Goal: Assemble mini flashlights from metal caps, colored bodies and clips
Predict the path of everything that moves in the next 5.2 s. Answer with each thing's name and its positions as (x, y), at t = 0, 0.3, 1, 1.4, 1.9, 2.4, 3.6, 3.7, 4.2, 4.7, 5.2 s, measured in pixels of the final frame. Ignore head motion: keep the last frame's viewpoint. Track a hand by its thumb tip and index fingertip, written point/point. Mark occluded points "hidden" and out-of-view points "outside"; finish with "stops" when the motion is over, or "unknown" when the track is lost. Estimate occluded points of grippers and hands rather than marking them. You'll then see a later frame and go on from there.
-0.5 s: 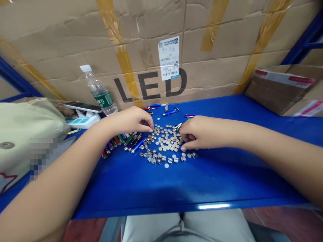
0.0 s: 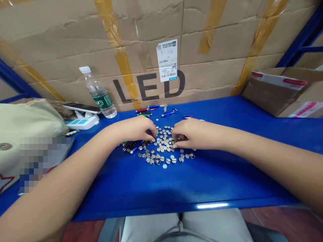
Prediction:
left hand: (154, 139)/(156, 140) (153, 139)/(155, 139) (157, 138)/(157, 140) (161, 144)/(162, 144) (161, 145)/(165, 146) (160, 143)/(160, 143) (157, 137)/(157, 137) (157, 137)/(157, 136) (155, 137)/(155, 137) (154, 137)/(155, 136) (151, 136)/(157, 133)
right hand: (174, 145)/(177, 143) (172, 140)/(171, 142) (174, 141)/(171, 145) (173, 141)/(174, 144) (174, 140)/(174, 143) (174, 143)/(172, 145) (181, 146)/(182, 148) (179, 146)/(181, 147) (173, 139)/(172, 138) (169, 140)/(162, 133) (172, 138)/(165, 130)

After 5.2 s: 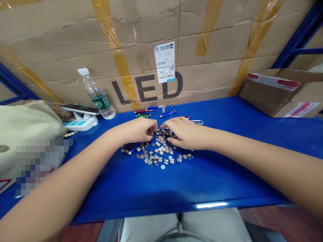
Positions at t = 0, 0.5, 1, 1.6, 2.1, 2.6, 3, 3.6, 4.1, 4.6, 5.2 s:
left hand: (149, 137)/(155, 134) (149, 135)/(156, 132) (153, 137)/(158, 135) (156, 137)/(157, 137) (149, 135)/(148, 136) (148, 134)/(147, 135) (152, 134)/(150, 133) (149, 133)/(151, 131) (148, 134)/(151, 131) (152, 135)/(152, 134) (150, 139)/(149, 138)
right hand: (170, 138)/(163, 131) (169, 140)/(163, 133) (169, 141)/(164, 135) (168, 143)/(163, 137) (169, 144)/(163, 140) (169, 144)/(163, 139) stops

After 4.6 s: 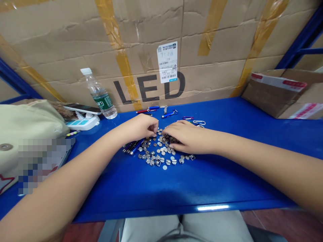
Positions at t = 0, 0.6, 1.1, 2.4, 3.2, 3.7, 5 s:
left hand: (154, 135)/(153, 135) (152, 139)/(151, 138) (151, 135)/(153, 135) (151, 137)/(152, 138) (145, 139)/(150, 139) (150, 145)/(149, 144) (156, 128)/(159, 130)

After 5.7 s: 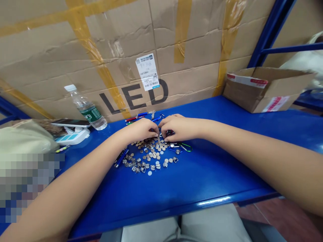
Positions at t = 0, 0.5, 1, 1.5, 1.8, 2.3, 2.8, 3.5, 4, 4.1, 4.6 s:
blue flashlight body: (122, 159) (122, 159) (122, 159) (122, 159) (122, 158) (122, 157) (123, 156) (131, 140) (142, 144) stops
left hand: (156, 135)/(159, 137) (152, 138)/(155, 138) (148, 138)/(150, 138) (134, 149)/(134, 150) (135, 150)/(137, 151) (129, 151)/(131, 153) (120, 163)/(114, 164) (129, 147)/(129, 144) (137, 151)/(140, 146) stops
right hand: (167, 138)/(166, 140) (167, 142)/(166, 145) (167, 143)/(166, 144) (156, 146)/(156, 147) (155, 149)/(155, 150) (153, 145)/(154, 146) (159, 133)/(160, 135) (167, 149)/(167, 149) (148, 147)/(145, 147) (146, 148)/(143, 148) (143, 149)/(141, 146)

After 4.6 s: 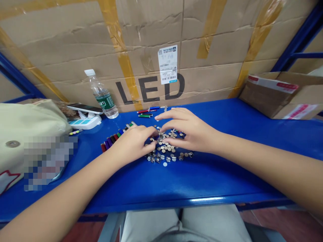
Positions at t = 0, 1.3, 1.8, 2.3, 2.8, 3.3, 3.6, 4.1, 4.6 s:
blue flashlight body: (158, 135) (153, 130) (158, 135) (159, 135) (159, 135) (157, 133) (157, 134) (160, 135) (161, 136)
left hand: (156, 141)/(156, 137) (152, 136)/(151, 133) (155, 141)/(155, 137) (156, 142)/(156, 138) (156, 141)/(156, 137) (154, 139)/(154, 134) (154, 140)/(155, 135) (156, 141)/(157, 137) (161, 141)/(162, 139)
right hand: (166, 138)/(162, 135) (175, 151)/(174, 151) (168, 135)/(164, 135) (167, 139)/(164, 137) (168, 134)/(165, 133) (175, 148)/(173, 147) (171, 138)/(169, 137) (165, 135)/(162, 133) (165, 136)/(162, 136)

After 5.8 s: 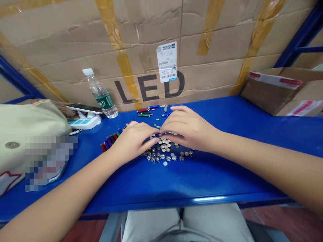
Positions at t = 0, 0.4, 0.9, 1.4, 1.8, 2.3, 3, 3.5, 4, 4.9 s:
silver metal end cap: hidden (162, 132) (163, 128) (163, 126) (164, 126) (164, 125) (165, 126) (165, 126) (165, 130) (165, 129)
left hand: (159, 139)/(160, 134) (160, 140)/(162, 136) (161, 137)/(163, 138) (162, 136)/(164, 135) (162, 136)/(164, 137) (162, 133)/(165, 132) (162, 136)/(165, 135) (164, 136)/(167, 133) (164, 139)/(167, 135) (164, 140)/(167, 135)
right hand: (165, 135)/(162, 136) (165, 134)/(165, 136) (165, 129)/(167, 130) (165, 128)/(164, 127) (164, 128)/(164, 127) (164, 128)/(166, 125) (163, 130)/(169, 128) (164, 130)/(168, 126) (163, 133)/(170, 132) (164, 133)/(171, 132)

